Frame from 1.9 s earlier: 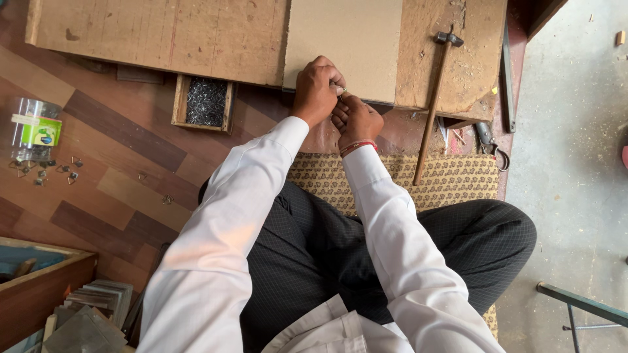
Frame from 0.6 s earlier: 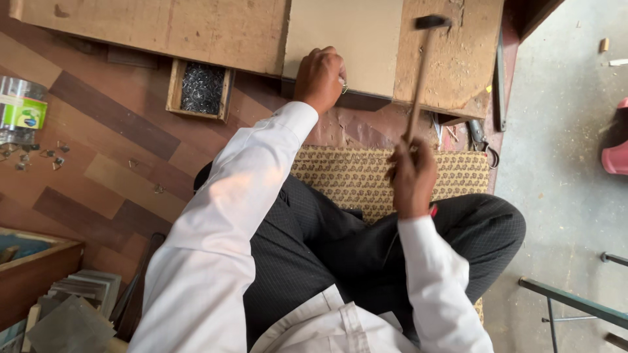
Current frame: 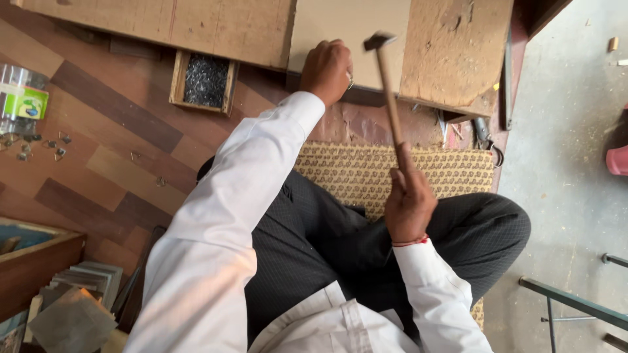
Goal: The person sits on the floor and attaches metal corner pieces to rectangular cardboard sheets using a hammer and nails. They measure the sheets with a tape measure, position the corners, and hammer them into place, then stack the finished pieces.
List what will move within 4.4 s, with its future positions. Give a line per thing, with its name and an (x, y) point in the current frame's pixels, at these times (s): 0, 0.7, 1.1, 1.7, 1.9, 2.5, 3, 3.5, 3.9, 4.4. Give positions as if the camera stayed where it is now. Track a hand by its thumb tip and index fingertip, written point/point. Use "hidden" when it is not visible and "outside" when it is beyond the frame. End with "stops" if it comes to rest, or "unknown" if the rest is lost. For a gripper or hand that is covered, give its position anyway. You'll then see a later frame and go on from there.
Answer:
wooden-handled hammer: (392, 113) (402, 131) (402, 135) (405, 141) (405, 140) (405, 141) stops
left hand: (342, 66)/(343, 71) (339, 66)/(343, 60) (294, 54)/(294, 45) (233, 72)/(229, 66) (224, 74)/(220, 70) (220, 66)/(215, 64) (318, 65)/(321, 62) (311, 71)/(313, 68) (310, 71)/(311, 69) (317, 74)/(315, 74)
right hand: (398, 170)/(409, 145) (393, 174)/(406, 153) (391, 169)/(398, 154) (392, 171)/(400, 155) (392, 171)/(399, 155) (392, 171)/(400, 155) (390, 168)/(396, 151) (387, 167)/(390, 152) (387, 166)/(384, 157) (388, 167)/(384, 163)

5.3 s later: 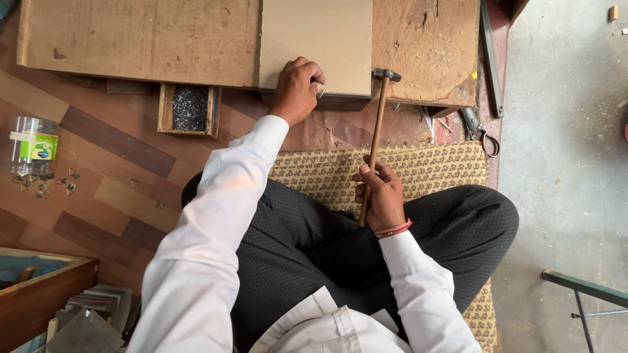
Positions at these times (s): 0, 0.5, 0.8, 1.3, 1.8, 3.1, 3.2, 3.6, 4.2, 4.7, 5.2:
wooden-handled hammer: (375, 145) (375, 144) (379, 141) (353, 135) (350, 121) (347, 131) (344, 142) (385, 149) stops
left hand: (317, 85)/(318, 83) (311, 67)/(313, 67) (302, 80)/(301, 81) (294, 92)/(295, 91) (299, 88)/(298, 92) (300, 89)/(298, 93) (304, 92)/(300, 96) (297, 93)/(293, 96) (313, 104)/(311, 102) (315, 97)/(311, 99) (315, 94)/(312, 97)
right hand: (364, 167)/(363, 156) (365, 165)/(362, 158) (375, 164)/(370, 154) (363, 176)/(367, 153) (364, 175)/(367, 148) (367, 178)/(366, 156) (359, 180)/(359, 158) (384, 168)/(388, 147) (378, 169)/(381, 153) stops

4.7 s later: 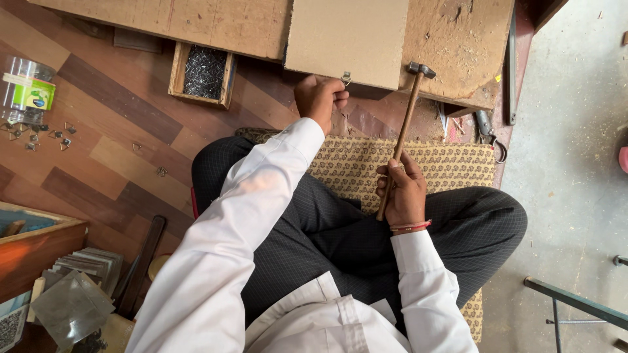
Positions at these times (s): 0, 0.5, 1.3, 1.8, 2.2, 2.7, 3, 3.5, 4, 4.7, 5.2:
wooden-handled hammer: (400, 141) (399, 141) (398, 144) (398, 144) (399, 144) (398, 144) (398, 145) (379, 131) (371, 138) (388, 121) (378, 122)
left hand: (340, 82)/(335, 83) (341, 78)/(336, 81) (346, 82)/(341, 86) (330, 60)/(331, 49) (350, 68)/(348, 73) (344, 70)/(347, 75) (347, 75)/(349, 77) (344, 71)/(350, 77) (347, 73)/(348, 77) (333, 68)/(339, 71) (335, 71)/(338, 74)
right hand: (393, 162)/(395, 147) (392, 161)/(395, 146) (392, 164)/(395, 148) (391, 164)/(394, 147) (391, 164)/(394, 147) (392, 163)/(389, 153) (392, 164)/(390, 152) (376, 178)/(388, 153) (375, 179)/(384, 155) (383, 177)/(395, 154) (386, 175)/(393, 151)

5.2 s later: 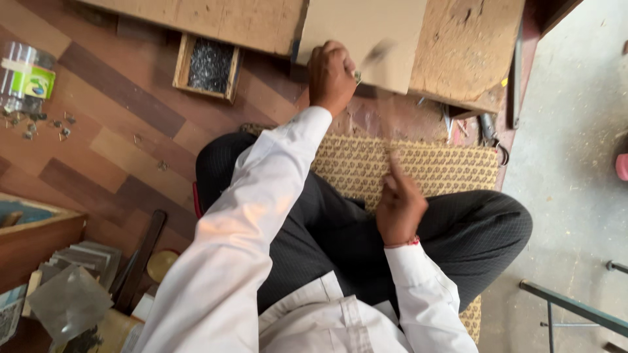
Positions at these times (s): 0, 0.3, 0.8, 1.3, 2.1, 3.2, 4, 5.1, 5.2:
wooden-handled hammer: (389, 123) (378, 136) (407, 123) (409, 143) (410, 150) (371, 130) (360, 115) (400, 99) (431, 92)
rectangular cardboard sheet: (363, 26) (363, 26) (363, 26) (368, 12) (350, 21) (345, 18) (346, 23) (344, 20) (342, 19)
small triangular metal hanger: (357, 76) (357, 76) (357, 76) (341, 77) (317, 79) stops
left hand: (343, 69)/(347, 73) (343, 71)/(346, 72) (344, 73)/(344, 72) (371, 84)/(374, 51) (312, 50)/(319, 56) (310, 47)/(280, 51) (310, 48)/(289, 54) (302, 42)/(287, 60) (284, 37)/(284, 61)
right hand: (395, 176)/(403, 153) (392, 177)/(398, 154) (398, 177)/(413, 153) (403, 170)/(413, 152) (400, 173)/(411, 151) (373, 171)/(381, 148) (374, 166)/(369, 143) (400, 156)/(404, 131) (424, 137)/(429, 115)

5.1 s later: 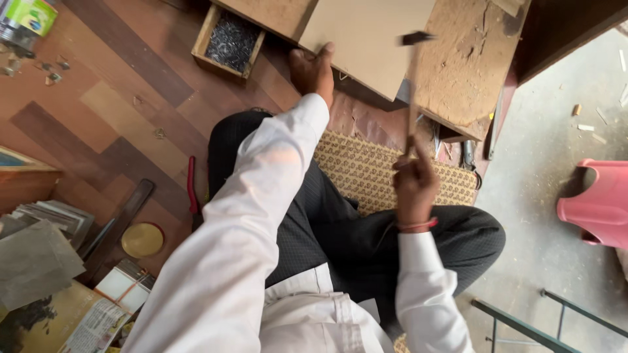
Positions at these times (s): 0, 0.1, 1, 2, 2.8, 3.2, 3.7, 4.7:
wooden-handled hammer: (411, 110) (435, 110) (444, 109) stops
rectangular cardboard sheet: (371, 29) (369, 28) (363, 66) stops
small triangular metal hanger: (343, 76) (341, 77) hidden hidden hidden (360, 104) stops
yellow and white measuring tape: (118, 348) (118, 348) (118, 348) (118, 348) (197, 320) (247, 303) (374, 292) (346, 212)
left hand: (331, 39)/(311, 54) (315, 31)/(308, 54) (408, 133)/(419, 119) (253, 273)/(225, 243) (149, 342)/(145, 339) (231, 347)/(232, 341) (400, 312)/(392, 219) (344, 208)/(338, 201)
right hand: (405, 161)/(412, 138) (426, 147)/(433, 129) (414, 126)/(403, 117) (376, 145)/(372, 143) (369, 185)/(370, 172) (329, 283)/(318, 238) (497, 219)/(473, 225) (320, 276)/(324, 243)

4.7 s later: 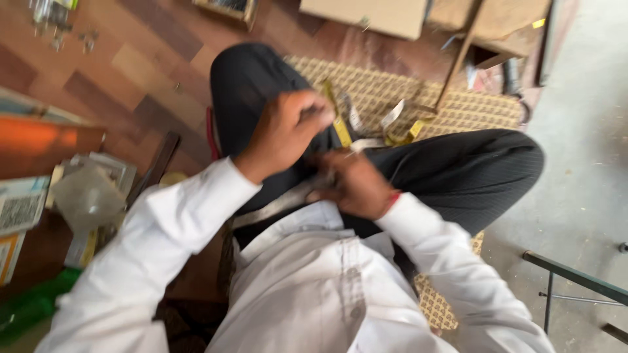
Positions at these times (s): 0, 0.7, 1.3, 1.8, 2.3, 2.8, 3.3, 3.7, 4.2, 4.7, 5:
yellow and white measuring tape: (353, 142) (354, 124) (390, 78) (390, 76) (390, 74) (393, 77) (395, 83) (395, 84) (396, 86) (395, 87) (375, 110)
left hand: (333, 120)/(330, 117) (339, 114)/(335, 113) (316, 21)/(305, 20) (301, 10)/(301, 5) (300, 7)/(302, 5) (301, 7)/(301, 4) (297, 12)/(299, 6) (297, 11)/(298, 5) (297, 10)/(298, 6) (298, 15)/(299, 8) (303, 13)/(302, 22)
right hand: (319, 198)/(320, 164) (373, 118)/(379, 72) (402, 34)/(408, 35) (410, 32)/(421, 25) (415, 30)/(420, 28) (422, 36)/(419, 31) (424, 38)/(420, 34) (425, 39)/(421, 36) (424, 38)/(420, 37) (426, 44)/(421, 43) (405, 66)/(408, 63)

